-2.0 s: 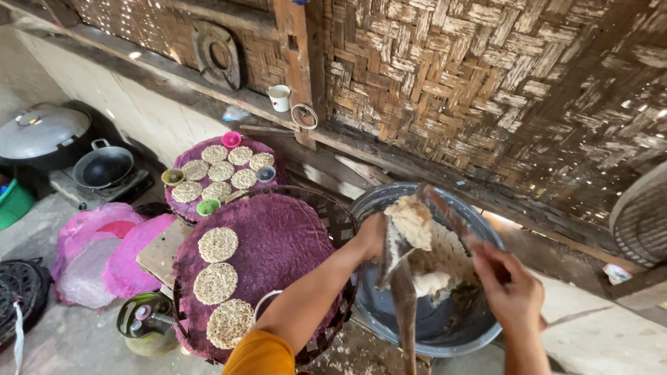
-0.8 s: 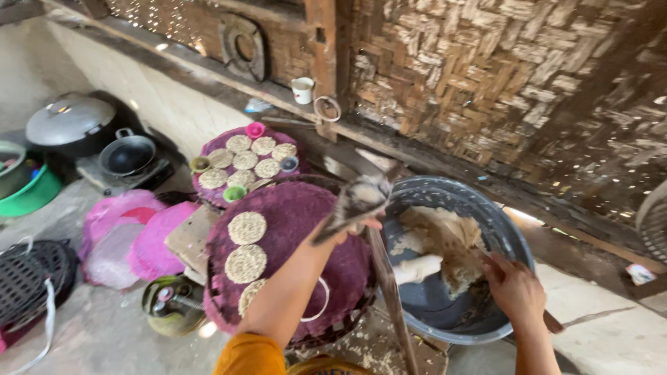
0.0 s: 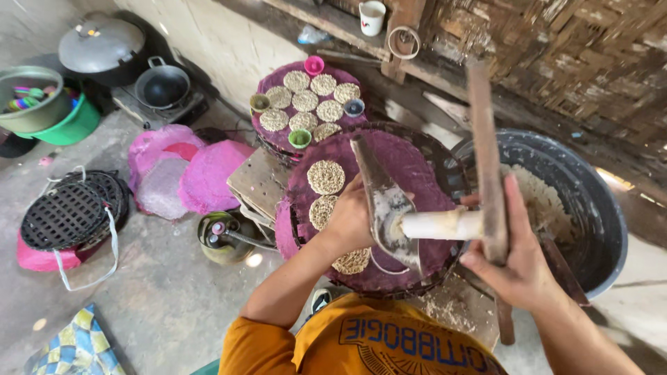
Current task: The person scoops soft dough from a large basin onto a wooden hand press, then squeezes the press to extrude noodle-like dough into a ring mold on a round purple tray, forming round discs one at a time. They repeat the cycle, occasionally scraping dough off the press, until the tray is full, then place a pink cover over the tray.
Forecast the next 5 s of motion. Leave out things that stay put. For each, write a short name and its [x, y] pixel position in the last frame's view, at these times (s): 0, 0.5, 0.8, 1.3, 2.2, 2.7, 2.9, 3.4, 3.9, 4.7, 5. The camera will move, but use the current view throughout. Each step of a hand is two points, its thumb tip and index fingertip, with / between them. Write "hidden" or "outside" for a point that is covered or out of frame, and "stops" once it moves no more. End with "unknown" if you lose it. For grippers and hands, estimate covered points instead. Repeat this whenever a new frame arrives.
wooden press half with metal cylinder: [388, 216] [412, 223] [437, 221] [465, 268] [412, 244] [425, 264] [413, 257] [448, 247] [401, 257] [319, 273] [325, 261]
wooden press half with white plunger: [490, 214] [461, 226] [515, 228] [535, 242] [448, 230] [462, 262] [441, 254] [482, 241] [334, 232] [276, 240] [282, 237]
white ring mold: [392, 253] [392, 253] [392, 253] [392, 253] [392, 253] [392, 253] [392, 253] [392, 253] [403, 268] [395, 229] [396, 230]
left hand: [401, 228]/[411, 200] [427, 241]/[428, 216] [439, 256]/[458, 197] [453, 179]/[468, 121] [348, 140]/[372, 138] [372, 160]/[392, 165] [358, 153]/[378, 160] [366, 151]/[415, 154] [355, 233]/[350, 214] [319, 231]/[311, 207] [314, 221]/[302, 195]
right hand: [464, 257]/[509, 179] [444, 278]/[482, 215] [535, 314]/[489, 267] [588, 302]/[502, 313] [482, 274]/[467, 284] [491, 308]/[475, 298] [468, 300]/[460, 277] [505, 300]/[490, 277] [425, 259]/[434, 257] [419, 223]/[428, 226] [416, 222]/[423, 223]

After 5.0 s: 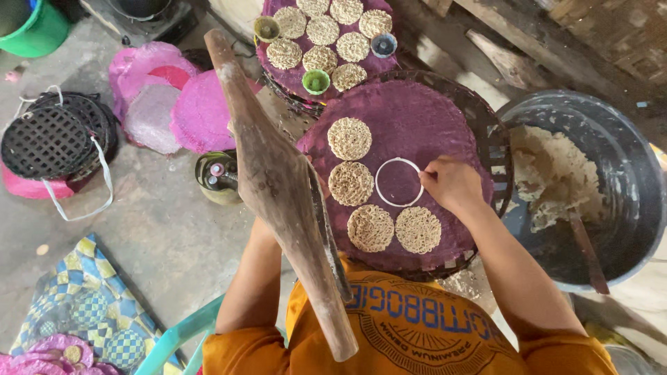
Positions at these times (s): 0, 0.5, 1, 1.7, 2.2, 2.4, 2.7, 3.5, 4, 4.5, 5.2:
wooden press half with metal cylinder: [323, 219] [313, 166] [419, 174] [405, 156] [426, 165] [412, 177] [390, 148] [507, 219] [497, 203] [480, 164] [505, 211]
wooden press half with white plunger: [276, 187] [344, 167] [446, 169] [420, 147] [439, 154] [424, 171] [408, 149] [603, 207] outside [576, 208] [536, 270]
long wooden spatula: [586, 248] [586, 248] [586, 248] [586, 248] [586, 248] [586, 248] [586, 248] [586, 248] [586, 248] [607, 244] [641, 239]
left hand: [313, 174]/[300, 142] [358, 183]/[345, 147] [329, 31]/[399, 10] [317, 42]/[358, 32] [350, 51]/[381, 49] [334, 67]/[364, 71] [320, 26]/[356, 30] [500, 224]/[491, 207] [493, 218]/[517, 195] [532, 194]/[546, 163] [510, 234]/[523, 201]
right hand: [422, 175]/[429, 175] [414, 197]/[411, 183] [497, 197]/[460, 210] [469, 168]/[460, 187] [482, 178]/[481, 207] [463, 191]/[463, 222] [445, 177]/[449, 198] [542, 204]/[587, 176] outside [572, 210]/[608, 200] outside/[651, 245]

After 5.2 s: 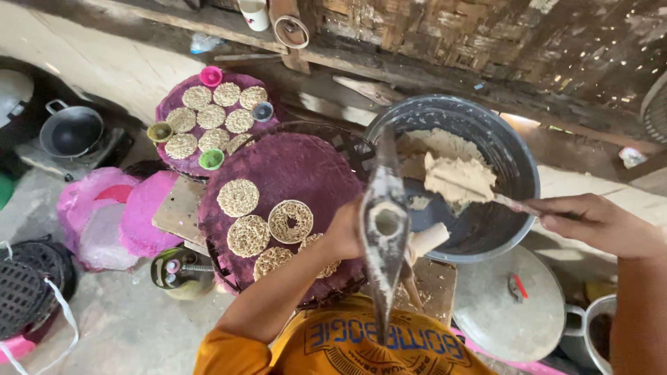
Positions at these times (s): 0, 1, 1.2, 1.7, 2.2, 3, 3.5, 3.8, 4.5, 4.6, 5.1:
wooden press half with metal cylinder: [386, 222] [402, 208] [387, 196] [420, 210] [407, 184] [408, 162] [418, 168] [412, 147] [398, 136] [408, 145] [392, 127]
long wooden spatula: [511, 203] [516, 227] [500, 190] [518, 187] [515, 158] [517, 153] [522, 140] [491, 120] [463, 177] [485, 156] [497, 173]
left hand: [397, 241]/[396, 208] [406, 211]/[403, 189] [394, 193]/[386, 176] [416, 209]/[413, 192] [405, 178]/[400, 162] [413, 157]/[405, 139] [421, 169]/[413, 149] [416, 148]/[407, 131] [411, 124]/[411, 114] [416, 134]/[408, 119] [399, 123]/[401, 120]
right hand: [541, 223]/[520, 205] [466, 231]/[434, 205] [521, 216]/[502, 190] [461, 204]/[453, 199] [535, 163]/[538, 154] [546, 153]/[566, 140] [472, 163]/[484, 152] [509, 145]/[520, 132] [472, 188]/[487, 176] [489, 168]/[504, 160] [507, 184]/[507, 178]

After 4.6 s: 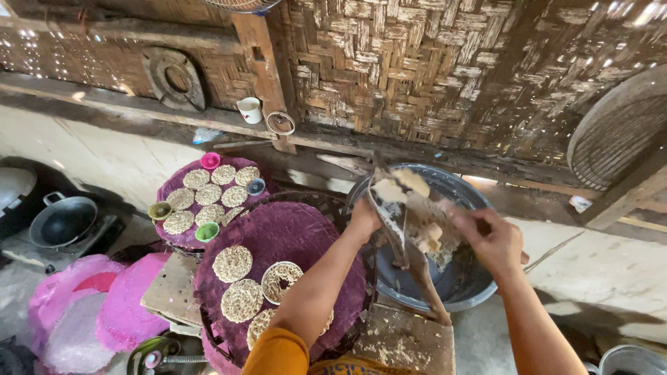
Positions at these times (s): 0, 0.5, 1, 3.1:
wooden press half with metal cylinder: [388, 208] [372, 194] [361, 180] hidden
long wooden spatula: [453, 211] [466, 225] [473, 241] hidden
left hand: [394, 199]/[385, 187] [377, 190]/[380, 189] [368, 181]/[369, 174] [171, 314]/[157, 307]
right hand: [458, 221]/[469, 213] [475, 233]/[475, 228] [480, 245]/[491, 237] unknown

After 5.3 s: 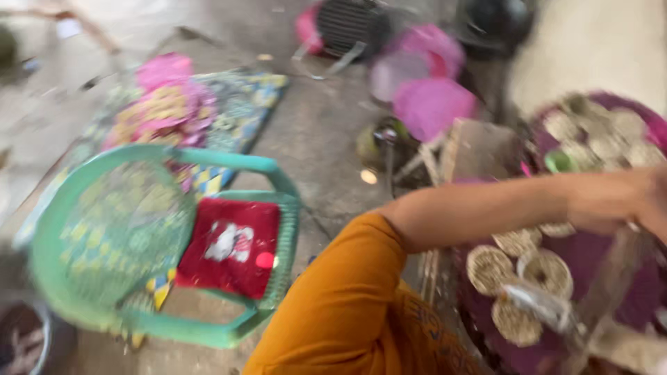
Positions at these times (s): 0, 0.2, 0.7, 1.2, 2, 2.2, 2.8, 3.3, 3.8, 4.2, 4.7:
wooden press half with metal cylinder: [596, 302] [616, 341] [577, 311] [549, 320] [485, 214] [470, 189] [442, 174] [446, 168] [444, 166] [453, 188] [476, 212]
wooden press half with white plunger: [641, 354] outside [636, 354] [600, 357] [525, 240] [445, 167] [415, 152] [425, 129] [422, 126] [432, 156] [450, 183]
white ring mold: [544, 276] [544, 276] [544, 276] [544, 276] [544, 276] [544, 276] [570, 301] [553, 353] [495, 314] stops
round basket tray with purple liner: [563, 281] [563, 281] [563, 281] [563, 281] [563, 281] [563, 281] [563, 281] [563, 281] [527, 283] [528, 289] [549, 287]
left hand: outside outside outside [638, 206]/[664, 234] [532, 248]/[556, 223] [476, 185]/[492, 173] [458, 173]/[475, 169] [466, 182]/[483, 178] [464, 189]/[480, 185] [466, 197]/[481, 193] [480, 214]/[495, 207]
right hand: [590, 337]/[532, 296] outside outside/[569, 366] outside [583, 324]/[577, 306] [543, 305]/[544, 313] [567, 330]/[569, 337] outside outside outside/[477, 372] [482, 341]/[533, 330]

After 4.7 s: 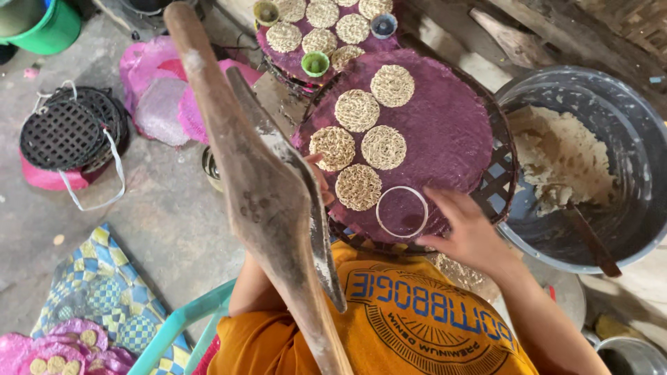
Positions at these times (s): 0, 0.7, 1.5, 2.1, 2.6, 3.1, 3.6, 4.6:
wooden press half with metal cylinder: [307, 193] [366, 200] [444, 208] [424, 202] [440, 219] [429, 212] [395, 176] [320, 212]
wooden press half with white plunger: [266, 203] [298, 198] [500, 199] [460, 193] [473, 214] [463, 213] [429, 174] [276, 187]
white ring mold: [402, 211] [402, 211] [402, 211] [402, 211] [402, 211] [402, 211] [402, 211] [433, 180]
left hand: [309, 195]/[313, 168] [325, 192]/[319, 162] [383, 76]/[447, 79] [352, 77]/[393, 96] [378, 97]/[410, 121] [367, 95]/[402, 119] [419, 198]/[413, 174] [279, 166]/[300, 161]
right hand: [422, 244]/[432, 196] [406, 250]/[417, 179] [553, 238]/[483, 255] [500, 234]/[471, 239] [506, 256]/[494, 269] [492, 252]/[487, 262] [465, 226]/[442, 210] [460, 177]/[468, 178]

